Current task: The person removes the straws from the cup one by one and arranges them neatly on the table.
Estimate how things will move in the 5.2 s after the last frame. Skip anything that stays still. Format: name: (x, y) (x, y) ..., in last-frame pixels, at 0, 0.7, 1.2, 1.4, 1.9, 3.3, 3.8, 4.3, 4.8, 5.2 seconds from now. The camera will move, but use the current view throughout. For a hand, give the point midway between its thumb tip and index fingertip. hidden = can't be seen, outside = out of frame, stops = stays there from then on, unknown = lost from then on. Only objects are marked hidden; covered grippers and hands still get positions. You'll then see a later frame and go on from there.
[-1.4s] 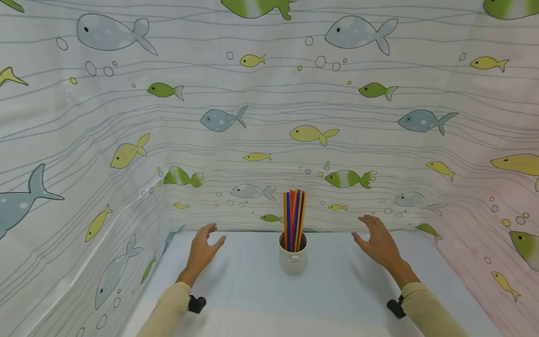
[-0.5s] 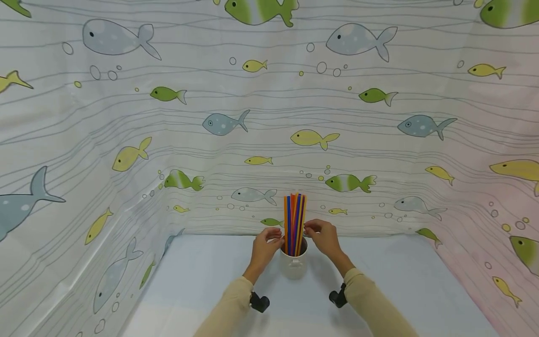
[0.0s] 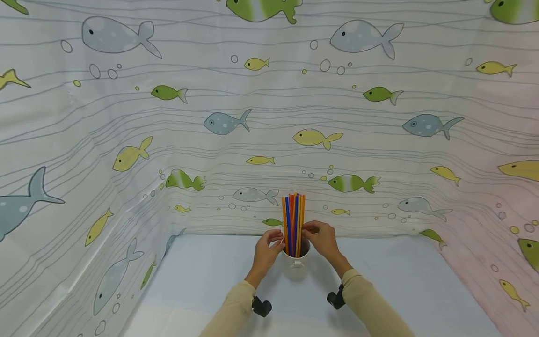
orange straw: (302, 227) (300, 227) (299, 227) (300, 227) (306, 216) (330, 255) (330, 273) (329, 280) stops
right hand: (298, 230) (297, 227) (296, 226) (296, 226) (303, 210) (325, 242) (325, 259) (324, 267) stops

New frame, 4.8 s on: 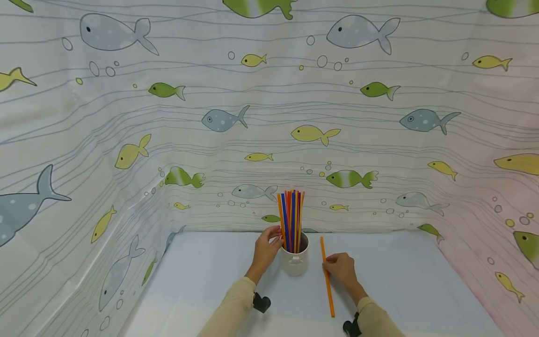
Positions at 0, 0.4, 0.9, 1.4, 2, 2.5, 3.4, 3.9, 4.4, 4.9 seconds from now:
blue straw: hidden hidden hidden hidden (290, 222) (292, 223) (291, 224) (294, 218) (301, 199) (318, 171)
right hand: (321, 265) (321, 265) (322, 256) (303, 227) (292, 229) (288, 234) (285, 232) (288, 220) (295, 199) (313, 174)

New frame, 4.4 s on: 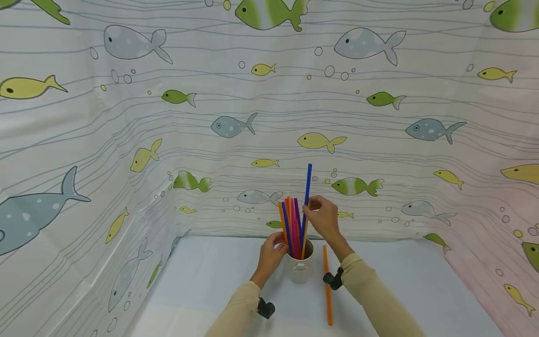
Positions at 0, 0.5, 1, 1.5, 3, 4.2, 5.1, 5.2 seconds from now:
blue straw: (307, 204) (324, 177) (347, 183) (343, 222) (334, 282) stops
right hand: (301, 205) (319, 180) (341, 184) (340, 219) (329, 276) (328, 273) (292, 234) (291, 236)

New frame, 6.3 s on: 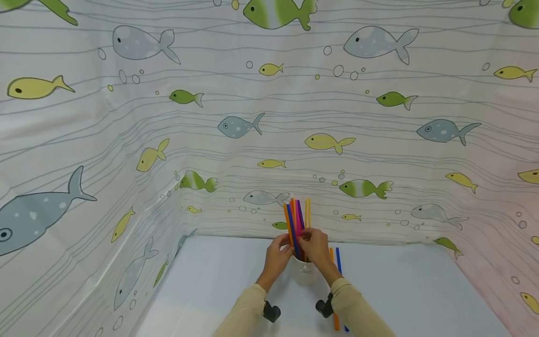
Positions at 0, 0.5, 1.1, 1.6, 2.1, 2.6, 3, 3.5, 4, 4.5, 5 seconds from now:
pink straw: (300, 230) (300, 230) (309, 219) (327, 199) (342, 227) (349, 258) (349, 273) (347, 282) (347, 287) stops
right hand: (295, 237) (296, 234) (304, 215) (324, 197) (338, 221) (344, 251) (344, 266) (343, 274) (343, 280) (342, 282) (341, 273)

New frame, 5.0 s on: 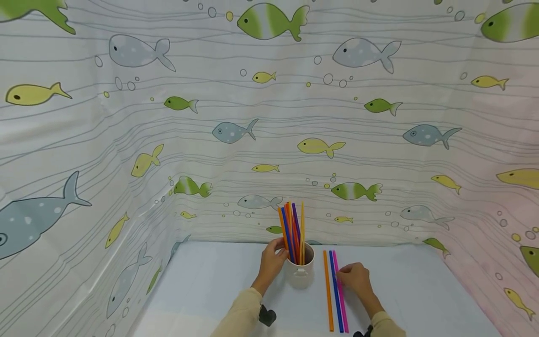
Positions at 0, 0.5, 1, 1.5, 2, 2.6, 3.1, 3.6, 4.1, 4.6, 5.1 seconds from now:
purple straw: (298, 231) (298, 231) (298, 231) (298, 231) (298, 231) (298, 231) (298, 231) (297, 232) (297, 232) (302, 225) (312, 210)
right hand: (335, 275) (309, 241) (292, 240) (290, 239) (289, 239) (290, 239) (293, 224) (292, 225) (292, 224) (296, 211) (309, 195)

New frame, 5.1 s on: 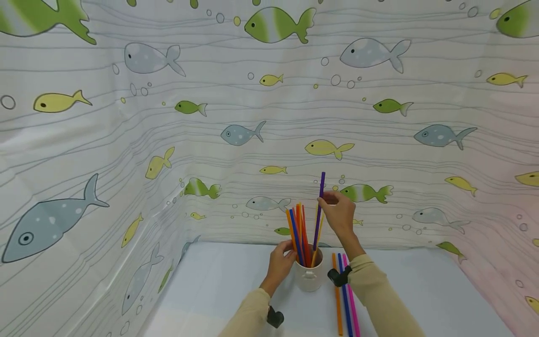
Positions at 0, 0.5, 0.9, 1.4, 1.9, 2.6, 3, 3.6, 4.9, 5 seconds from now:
purple straw: (319, 213) (336, 217) (351, 249) (355, 274) (357, 287) (356, 292) stops
right hand: (316, 197) (334, 199) (346, 226) (351, 250) (352, 264) (350, 271) (349, 274) (348, 273) (322, 243) (316, 242)

